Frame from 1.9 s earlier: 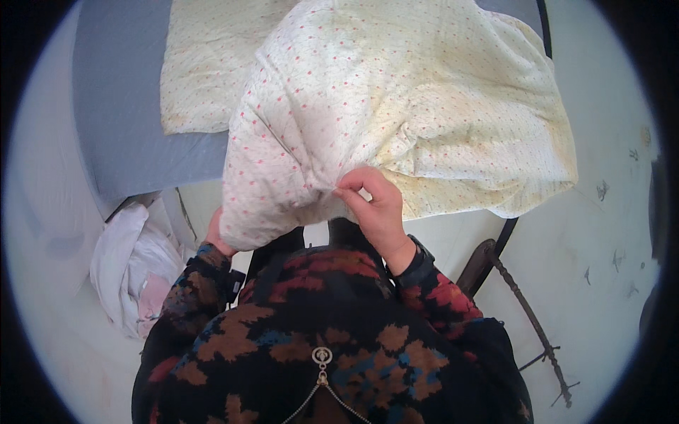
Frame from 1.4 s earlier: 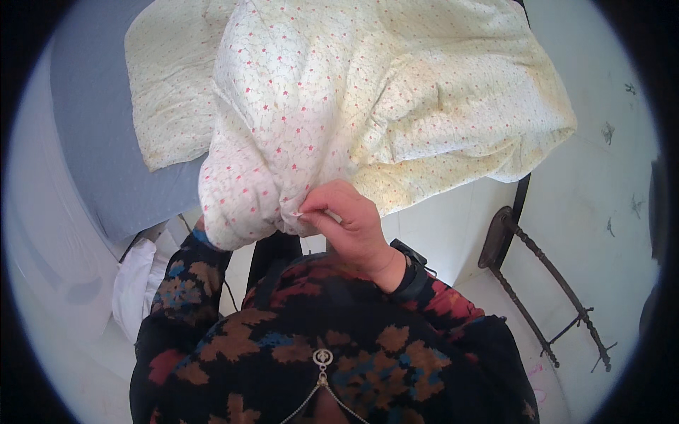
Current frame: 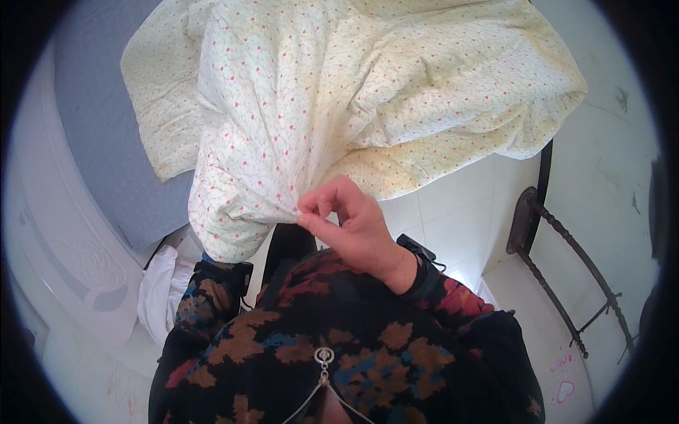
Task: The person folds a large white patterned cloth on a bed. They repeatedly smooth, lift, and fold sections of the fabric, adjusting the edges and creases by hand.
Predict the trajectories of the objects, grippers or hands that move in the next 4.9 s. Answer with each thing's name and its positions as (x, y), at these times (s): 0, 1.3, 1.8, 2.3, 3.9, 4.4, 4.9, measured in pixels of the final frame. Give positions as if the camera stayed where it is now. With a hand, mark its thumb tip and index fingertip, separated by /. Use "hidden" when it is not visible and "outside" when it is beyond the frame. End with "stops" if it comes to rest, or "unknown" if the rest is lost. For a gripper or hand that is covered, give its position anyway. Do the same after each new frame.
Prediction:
white patterned cloth: (339, 101) (309, 60) (289, 9) outside (314, 0) outside outside
left hand: (239, 204)/(250, 197) (224, 170)/(232, 170) (282, 271)/(274, 266) (293, 190)/(303, 202) (218, 155)/(246, 171) (179, 146)/(180, 162) (153, 175)/(155, 191)
right hand: (304, 218)/(317, 207) (287, 283)/(283, 274) (356, 201)/(345, 187) (526, 161)/(473, 141) (380, 104)/(426, 140) (376, 113)/(397, 147) (375, 130)/(409, 157)

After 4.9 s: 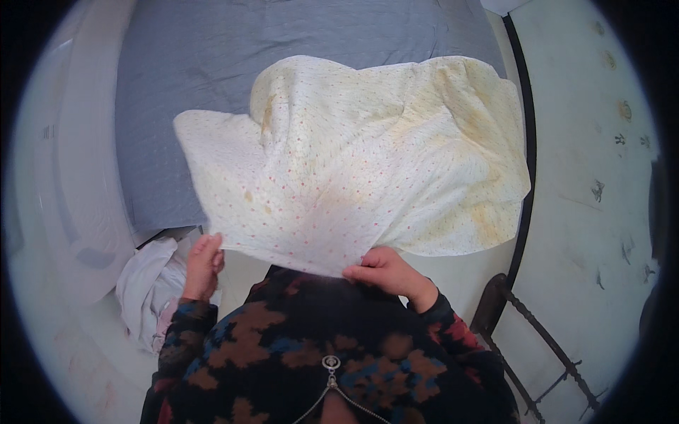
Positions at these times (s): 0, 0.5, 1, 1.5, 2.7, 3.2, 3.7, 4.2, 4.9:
white patterned cloth: (355, 164) (351, 159) (347, 161) (340, 160) (339, 157) (331, 152) (330, 151) (309, 157) (254, 128)
left hand: (219, 234)/(218, 244) (242, 213)/(236, 213) (309, 242)/(321, 255) (296, 230)/(304, 223) (285, 234)/(293, 226) (280, 230)/(295, 228) (237, 193)/(250, 189) (183, 140)/(197, 130) (132, 127)/(142, 108)
right hand: (345, 273)/(357, 284) (349, 266)/(361, 277) (346, 269)/(355, 279) (353, 253)/(359, 256) (325, 235)/(323, 221) (326, 244)/(319, 235) (375, 259)/(373, 254) (475, 180)/(463, 163) (519, 92)/(508, 75)

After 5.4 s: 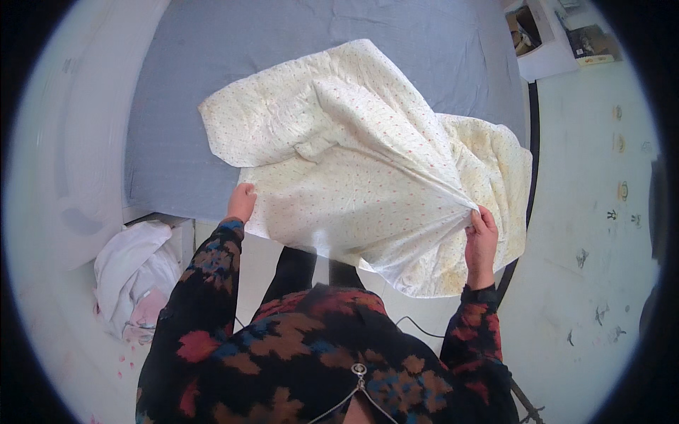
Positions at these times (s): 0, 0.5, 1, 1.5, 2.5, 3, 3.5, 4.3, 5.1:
white patterned cloth: (366, 170) (357, 163) (353, 163) (343, 168) (333, 182) (333, 185) (345, 200) (367, 206) (360, 314)
left hand: (255, 196)/(250, 185) (268, 186)/(258, 177) (244, 210)/(235, 199) (258, 215)/(259, 206) (241, 290)/(239, 288) (242, 287)/(240, 283) (212, 290)/(216, 283) (212, 301)/(227, 275) (181, 364)/(188, 319)
right hand: (475, 212)/(472, 207) (479, 216)/(477, 210) (481, 211)/(478, 206) (483, 209)/(481, 203) (464, 247)/(464, 242) (460, 242)/(460, 237) (497, 238)/(496, 234) (382, 243)/(382, 243) (462, 341)/(448, 318)

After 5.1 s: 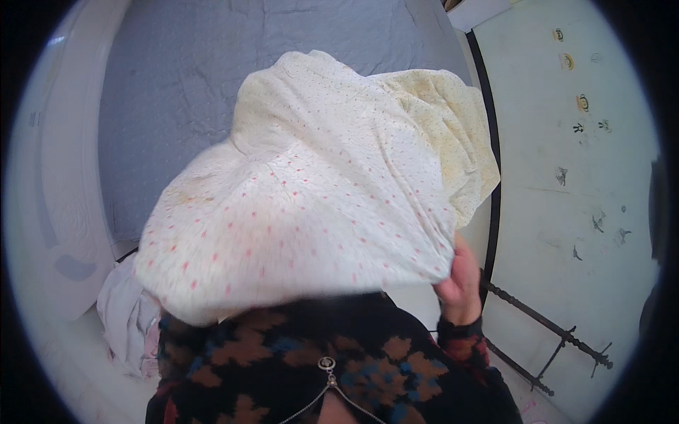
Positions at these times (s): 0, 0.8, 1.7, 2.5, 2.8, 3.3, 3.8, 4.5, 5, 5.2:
white patterned cloth: (324, 191) (433, 210) (454, 274) (435, 208) (322, 182) (319, 166) (312, 161) (333, 152) (331, 135) (332, 135)
left hand: (165, 294)/(171, 232) (388, 278)/(404, 216) (249, 357)/(256, 254) (121, 175)/(144, 136) (152, 172)/(171, 158) (178, 157)/(187, 149) (174, 184)/(181, 185) (237, 123)/(238, 115) (212, 143)/(233, 125) (218, 148)/(240, 130)
right hand: (449, 228)/(425, 212) (391, 307)/(369, 269) (534, 178)/(529, 171) (628, 174)/(622, 172) (505, 124)/(504, 135) (508, 121)/(507, 127) (486, 96)/(487, 106) (492, 140)/(492, 141) (483, 107)/(477, 105) (478, 107)/(473, 105)

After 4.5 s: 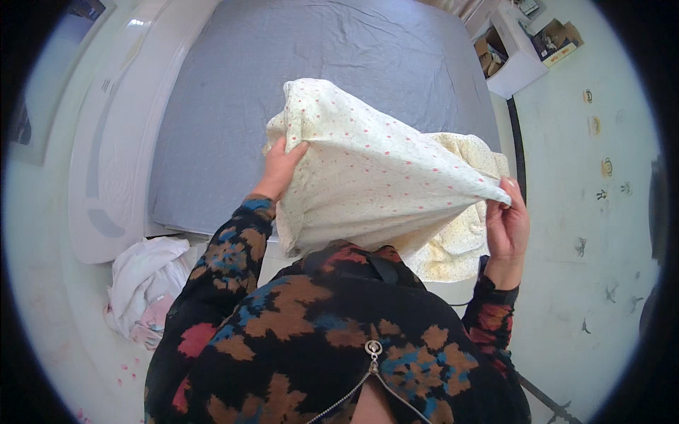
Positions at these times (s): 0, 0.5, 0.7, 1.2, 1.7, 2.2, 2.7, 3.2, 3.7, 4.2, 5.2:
white patterned cloth: (382, 180) (381, 169) (381, 170) (384, 168) (391, 150) (400, 144) (405, 147) (403, 149) (389, 139) (380, 140) (385, 156)
left hand: (304, 143)/(304, 137) (291, 146)/(307, 138) (294, 151)/(313, 144) (299, 150)/(323, 145) (302, 147)/(325, 140) unknown
right hand: (511, 182)/(511, 183) (510, 163)/(506, 161) (507, 163)/(502, 161) (502, 153)/(497, 151) (351, 161)/(343, 152) (341, 158)/(337, 150) (339, 161)/(334, 154) (342, 172)/(344, 171) (369, 174)/(373, 177) (367, 162)/(370, 168) (440, 171)/(432, 181)

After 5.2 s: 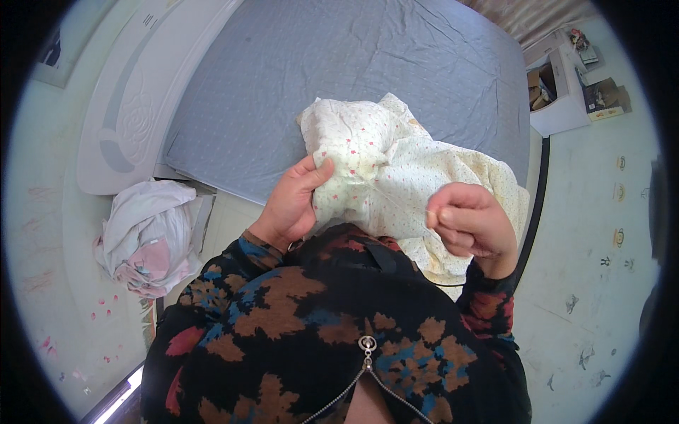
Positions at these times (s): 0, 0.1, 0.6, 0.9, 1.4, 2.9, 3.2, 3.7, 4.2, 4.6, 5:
white patterned cloth: (403, 180) (403, 182) (410, 187) (416, 188) (415, 190) (422, 179) (424, 183) (417, 179) (400, 182) (416, 197) (409, 220)
left hand: (330, 157)/(352, 151) (329, 157)/(351, 151) (326, 154)/(346, 148) (318, 149)/(338, 143) (319, 155)/(338, 148) (343, 167)/(353, 157) (343, 169)/(355, 160) (338, 167)/(351, 162) (305, 153)/(315, 144) (279, 149)/(292, 144) (265, 127)/(279, 129)
right hand: (451, 221)/(439, 228) (473, 225)/(457, 231) (503, 241)/(485, 241) (556, 231)/(558, 235) (490, 209)/(491, 191) (370, 203)/(368, 200) (363, 194)/(371, 204) (366, 178)/(370, 203) (492, 239)/(490, 248) (472, 355)/(470, 361) (421, 390)/(419, 388)

